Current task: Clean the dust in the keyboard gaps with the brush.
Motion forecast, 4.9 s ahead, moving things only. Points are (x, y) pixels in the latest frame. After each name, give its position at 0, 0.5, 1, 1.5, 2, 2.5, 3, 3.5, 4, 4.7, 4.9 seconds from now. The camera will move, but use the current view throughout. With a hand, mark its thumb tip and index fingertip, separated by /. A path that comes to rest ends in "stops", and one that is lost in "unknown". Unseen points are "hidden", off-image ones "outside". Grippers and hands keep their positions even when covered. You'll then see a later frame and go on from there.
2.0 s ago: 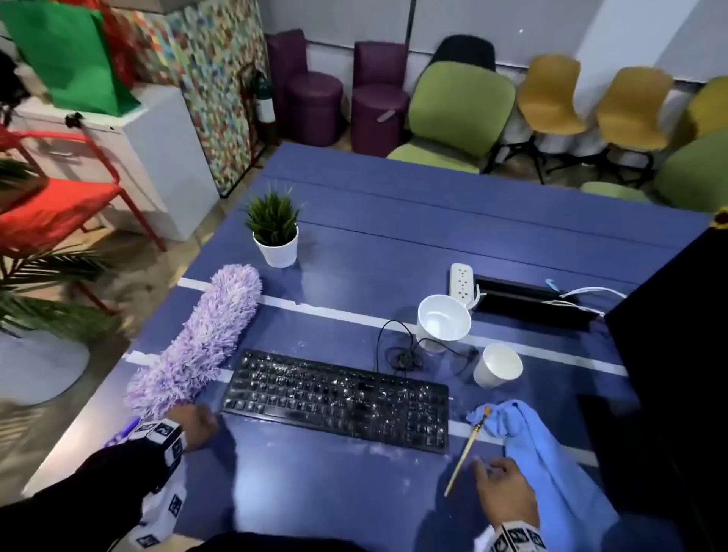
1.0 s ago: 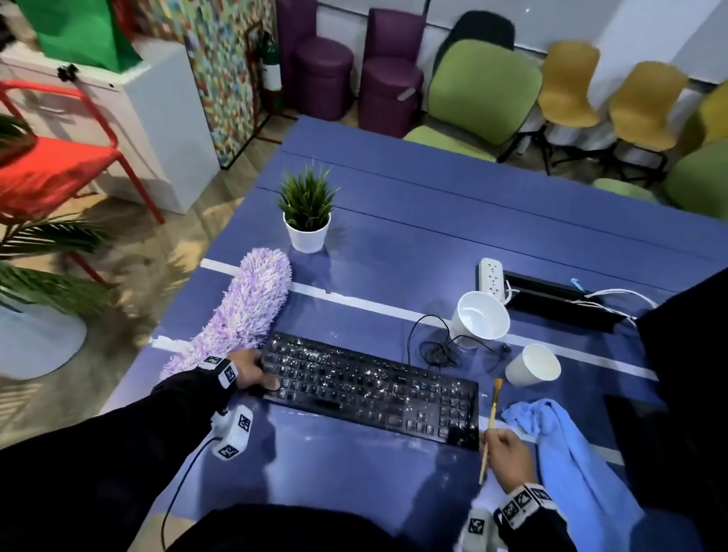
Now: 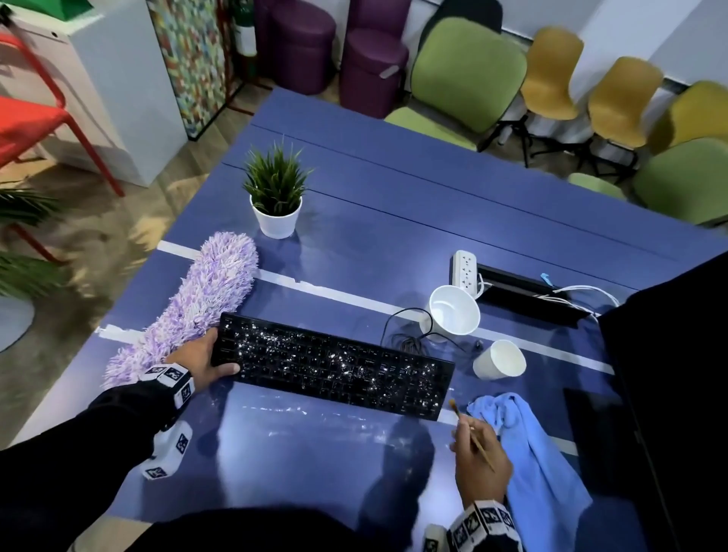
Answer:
small wooden paintbrush: (472, 434) (427, 400) (424, 395) (424, 412) (415, 420) (434, 417) (444, 422) (448, 425) (442, 425) (428, 427) (437, 425)
right hand: (463, 422)/(457, 427) (422, 386)/(418, 377) (421, 387)/(412, 381) (422, 400)/(411, 398) (410, 410)/(401, 408) (430, 403)/(421, 399) (441, 407)/(430, 407) (444, 410)/(435, 407) (438, 414)/(431, 410) (425, 415)/(415, 412) (434, 414)/(426, 405)

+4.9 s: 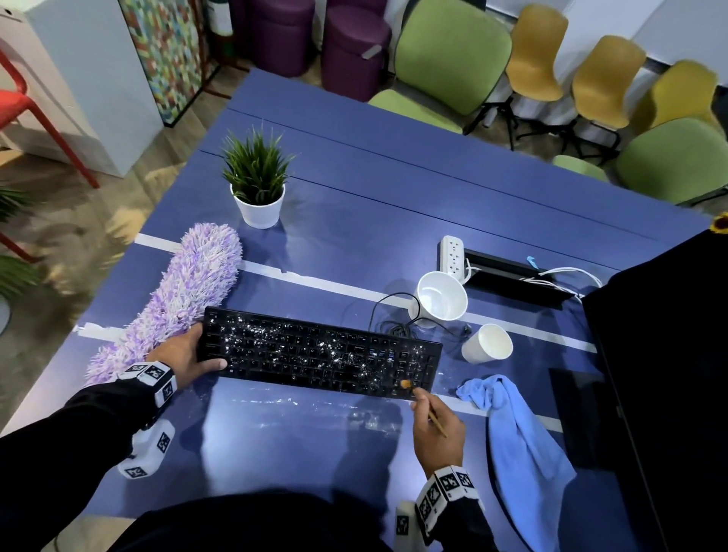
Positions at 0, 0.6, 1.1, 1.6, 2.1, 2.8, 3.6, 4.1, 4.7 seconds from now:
small wooden paintbrush: (427, 410) (430, 405) (425, 377) (436, 376) (444, 372) (424, 382) (436, 393) (426, 393) (416, 394)
right hand: (423, 399)/(415, 390) (427, 395)/(420, 388) (418, 372)/(411, 358) (433, 367)/(422, 364) (438, 359)/(425, 360) (424, 375)/(412, 383) (435, 379)/(428, 397) (420, 384)/(409, 395) (413, 384)/(402, 389)

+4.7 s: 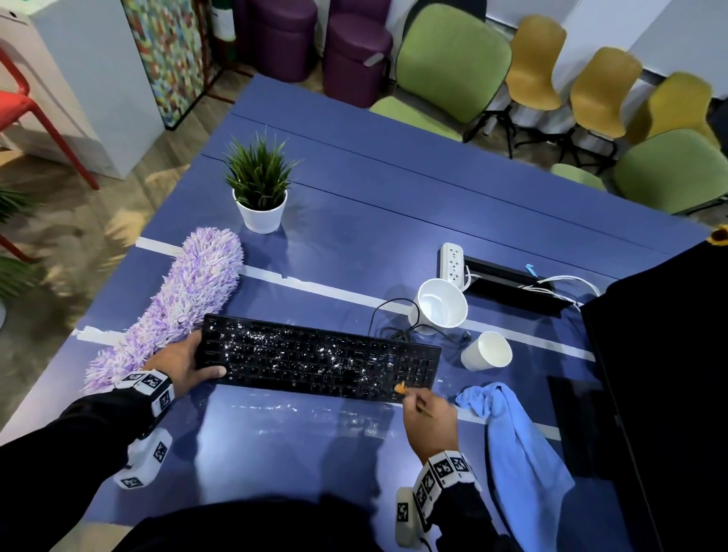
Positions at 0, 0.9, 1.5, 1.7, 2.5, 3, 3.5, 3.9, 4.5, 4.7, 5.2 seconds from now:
small wooden paintbrush: (416, 402) (446, 392) (436, 413) (431, 410) (410, 413) (453, 394) (443, 388) (454, 377) (432, 369) (430, 371) (413, 389)
right hand: (413, 391)/(402, 397) (445, 383)/(431, 377) (430, 402)/(418, 405) (424, 401)/(416, 399) (406, 404)/(393, 406) (449, 380)/(433, 381) (441, 375)/(430, 377) (453, 367)/(442, 364) (427, 353)/(418, 351) (425, 357)/(419, 355) (410, 376)/(403, 371)

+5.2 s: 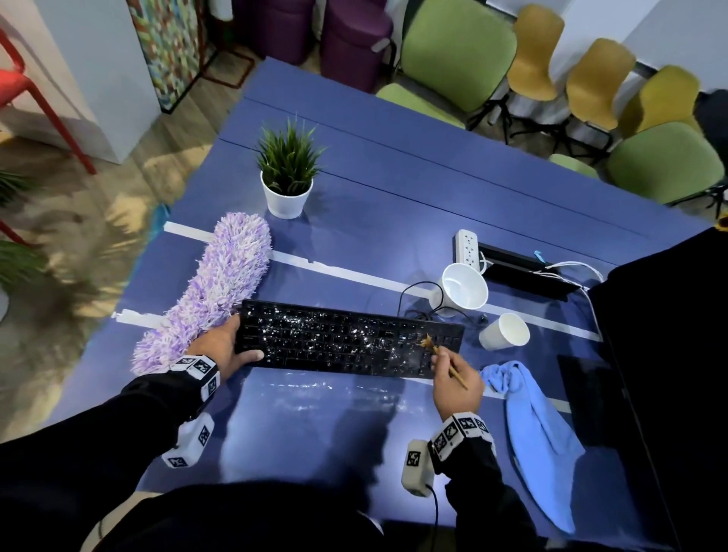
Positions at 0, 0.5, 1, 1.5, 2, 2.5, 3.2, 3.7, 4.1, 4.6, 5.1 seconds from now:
small wooden paintbrush: (446, 365) (433, 369) (431, 379) (414, 377) (414, 377) (423, 380) (431, 383) (415, 374) (413, 371) (429, 360) (429, 347)
right hand: (443, 353)/(436, 349) (430, 357)/(421, 355) (430, 367)/(419, 366) (408, 367)/(398, 368) (407, 365)/(398, 372) (416, 369)/(406, 377) (428, 370)/(417, 372) (405, 362)/(396, 366) (403, 360)/(396, 368) (423, 350)/(414, 353) (423, 339)/(414, 337)

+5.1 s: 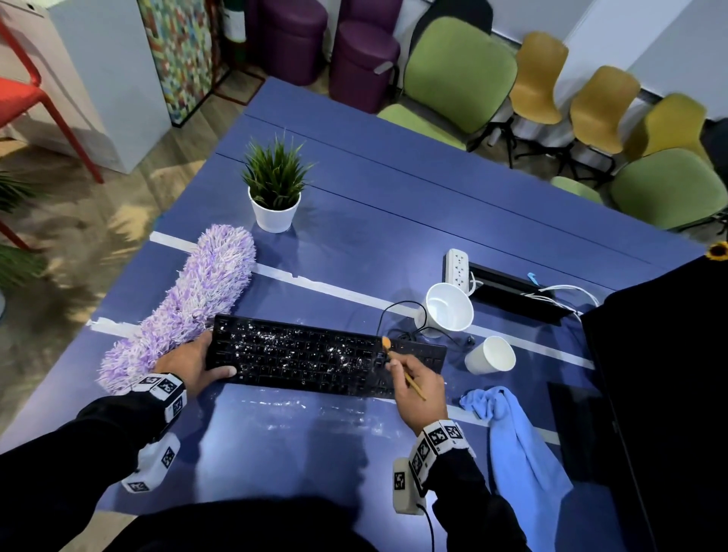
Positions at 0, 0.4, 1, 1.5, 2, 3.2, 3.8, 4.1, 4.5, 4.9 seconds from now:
small wooden paintbrush: (404, 369) (405, 374) (426, 380) (418, 369) (391, 360) (394, 397) (414, 407) (421, 408) (418, 407) (396, 405)
left hand: (235, 371)/(221, 334) (235, 370)/(220, 333) (234, 370)/(220, 331) (235, 369)/(220, 332) (234, 371)/(219, 333) (234, 374)/(216, 328) (231, 376)/(212, 336) (232, 377)/(209, 342) (233, 379)/(208, 346) (235, 378)/(217, 341)
right hand: (397, 360)/(389, 358) (404, 359)/(395, 364) (422, 370)/(413, 366) (417, 358)/(410, 354) (389, 349)/(381, 351) (392, 385)/(385, 379) (412, 393)/(404, 402) (418, 395)/(409, 399) (413, 393)/(404, 397) (388, 390)/(380, 396)

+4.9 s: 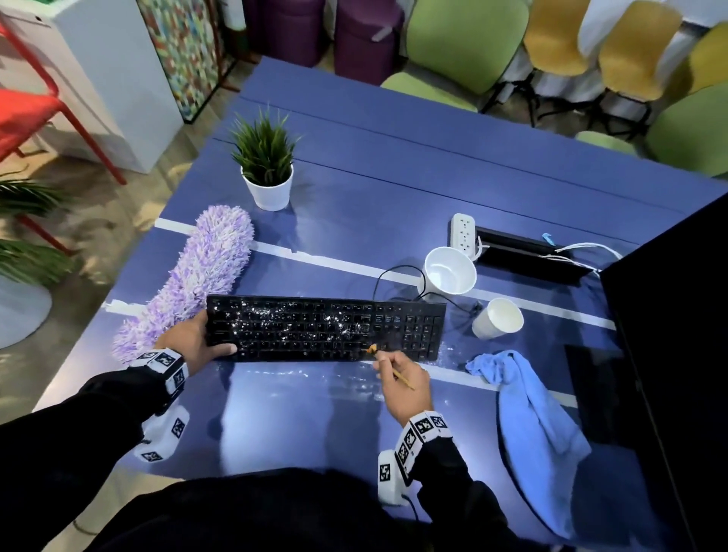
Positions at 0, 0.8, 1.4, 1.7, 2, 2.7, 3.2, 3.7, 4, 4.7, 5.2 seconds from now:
black keyboard: (324, 329) (330, 310) (329, 309) (329, 309) (327, 308) (329, 309) (331, 306) (331, 306) (329, 308) stops
small wooden paintbrush: (392, 368) (401, 359) (404, 350) (413, 351) (418, 348) (414, 335) (442, 322) (423, 347) (425, 347) (396, 323) (382, 333)
left hand: (238, 349)/(219, 315) (235, 317)/(220, 289) (236, 317)/(219, 289) (235, 319)/(219, 290) (236, 319)/(221, 289) (239, 319)/(224, 288) (240, 317)/(226, 285) (241, 316)/(228, 286) (239, 318)/(225, 291) (236, 321)/(224, 298) (235, 322)/(223, 298)
right hand: (384, 354)/(376, 360) (391, 340)/(382, 347) (398, 333)/(390, 339) (404, 334)/(394, 340) (411, 332)/(401, 336) (409, 319)/(399, 324) (437, 303)/(429, 304) (414, 335)/(405, 343) (417, 332)/(406, 337) (394, 318)/(383, 311) (379, 326)/(368, 318)

